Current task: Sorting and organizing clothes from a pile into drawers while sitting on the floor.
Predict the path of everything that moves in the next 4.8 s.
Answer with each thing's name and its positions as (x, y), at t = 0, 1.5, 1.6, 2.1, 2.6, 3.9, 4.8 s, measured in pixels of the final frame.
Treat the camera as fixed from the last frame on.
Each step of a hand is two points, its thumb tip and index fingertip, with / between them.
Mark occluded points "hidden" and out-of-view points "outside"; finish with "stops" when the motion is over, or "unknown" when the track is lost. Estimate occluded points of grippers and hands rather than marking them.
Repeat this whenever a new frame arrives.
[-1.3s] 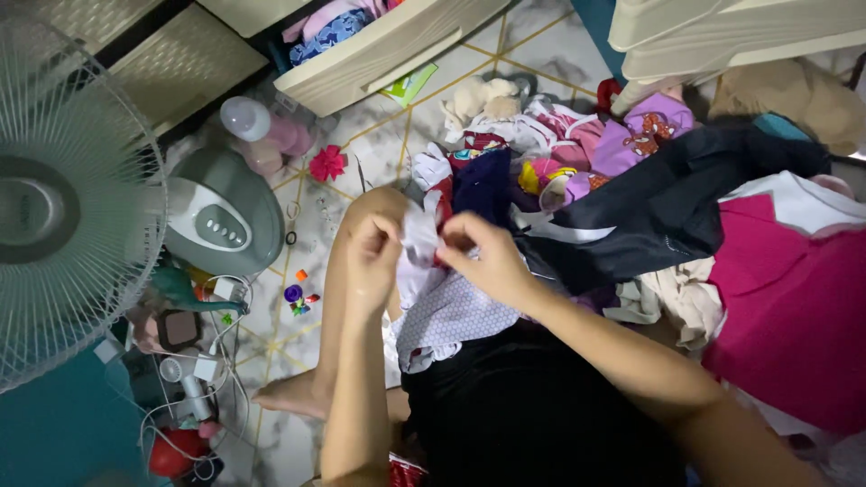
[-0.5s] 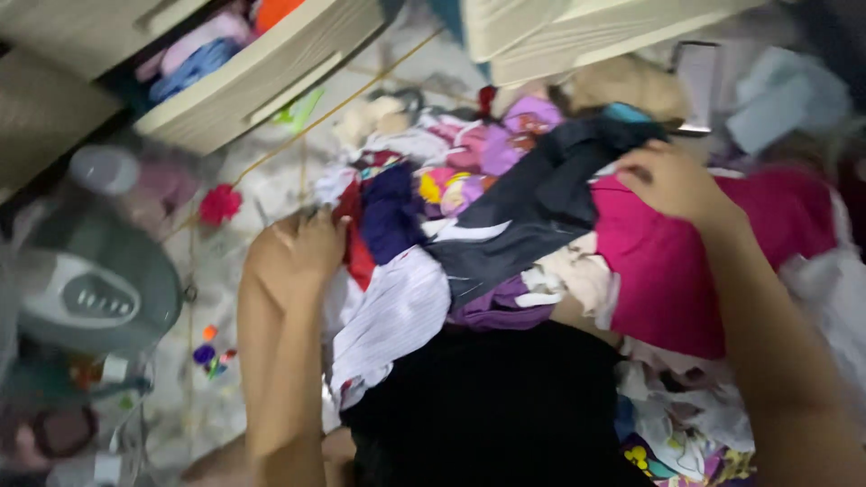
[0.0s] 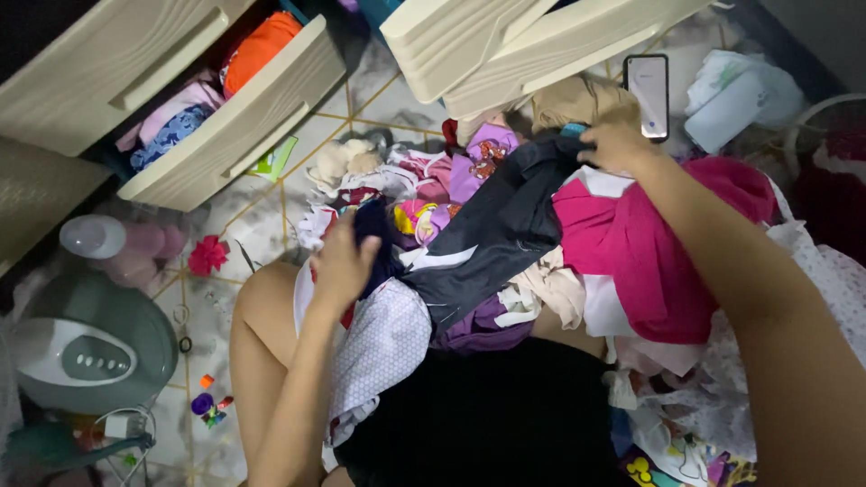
black, white and red costume with teal feet: (460, 271) (476, 244) (503, 238) (493, 252) (484, 245) (484, 252) (462, 249)
left hand: (370, 237)/(341, 209) (510, 292)/(504, 277) (514, 251)/(503, 230) (496, 219)/(485, 198) (486, 226)/(478, 206) (479, 213)/(464, 196) (525, 282)/(530, 267)
right hand: (584, 152)/(580, 132) (634, 80)/(598, 95) (593, 112)/(579, 120) (551, 92)/(539, 104) (670, 45)/(677, 13) (654, 63)/(658, 62) (595, 88)/(599, 105)

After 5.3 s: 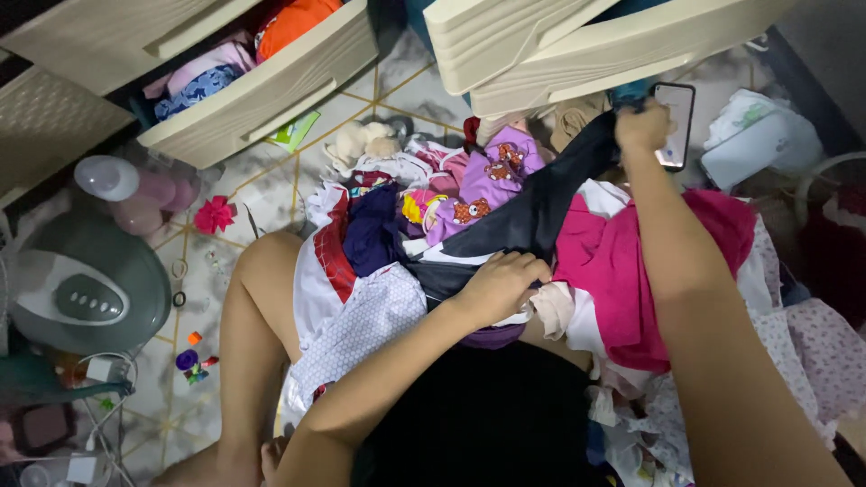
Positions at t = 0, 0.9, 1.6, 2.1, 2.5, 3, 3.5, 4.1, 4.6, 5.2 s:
black, white and red costume with teal feet: (474, 250) (472, 292) (475, 284) (488, 290) (503, 286) (506, 288) (476, 266) (484, 270) (465, 273) (458, 270)
left hand: (535, 294)/(543, 278) (514, 248)/(503, 208) (479, 248)/(475, 218) (594, 158)/(583, 116) (643, 109)/(647, 59) (652, 137)/(659, 88) (459, 270)/(467, 245) (455, 274)/(467, 244) (429, 248)/(433, 229) (361, 214)/(343, 203)
right hand: (629, 108)/(645, 99) (572, 247)/(545, 204) (633, 163)/(638, 144) (557, 229)/(561, 213) (558, 195)/(564, 172) (572, 168)/(591, 144) (608, 179)/(615, 148) (644, 162)/(647, 154) (624, 171)/(639, 162) (621, 170)/(637, 157)

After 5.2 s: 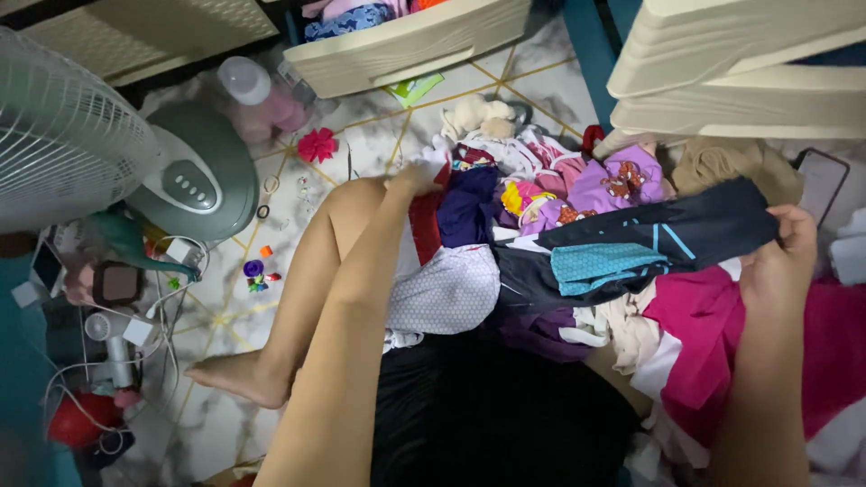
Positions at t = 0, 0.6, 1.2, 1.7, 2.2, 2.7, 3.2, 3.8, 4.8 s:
black, white and red costume with teal feet: (528, 271) (518, 274) (521, 287) (521, 282) (459, 284) (472, 280) (513, 276) (494, 279) (460, 259)
left hand: (444, 187)/(428, 172) (375, 148)/(377, 136) (399, 296)/(377, 282) (395, 302)/(354, 269) (346, 282)/(372, 281) (380, 315)/(361, 276) (420, 283)/(401, 228) (417, 275)/(416, 261) (430, 273)/(392, 234)
right hand: (747, 222)/(772, 213) (738, 222)/(760, 218) (732, 233)/(751, 227) (668, 224)/(676, 215) (367, 339)/(355, 330) (562, 245)/(563, 227) (694, 264)/(715, 270) (576, 277)/(571, 273) (490, 280)/(506, 243)

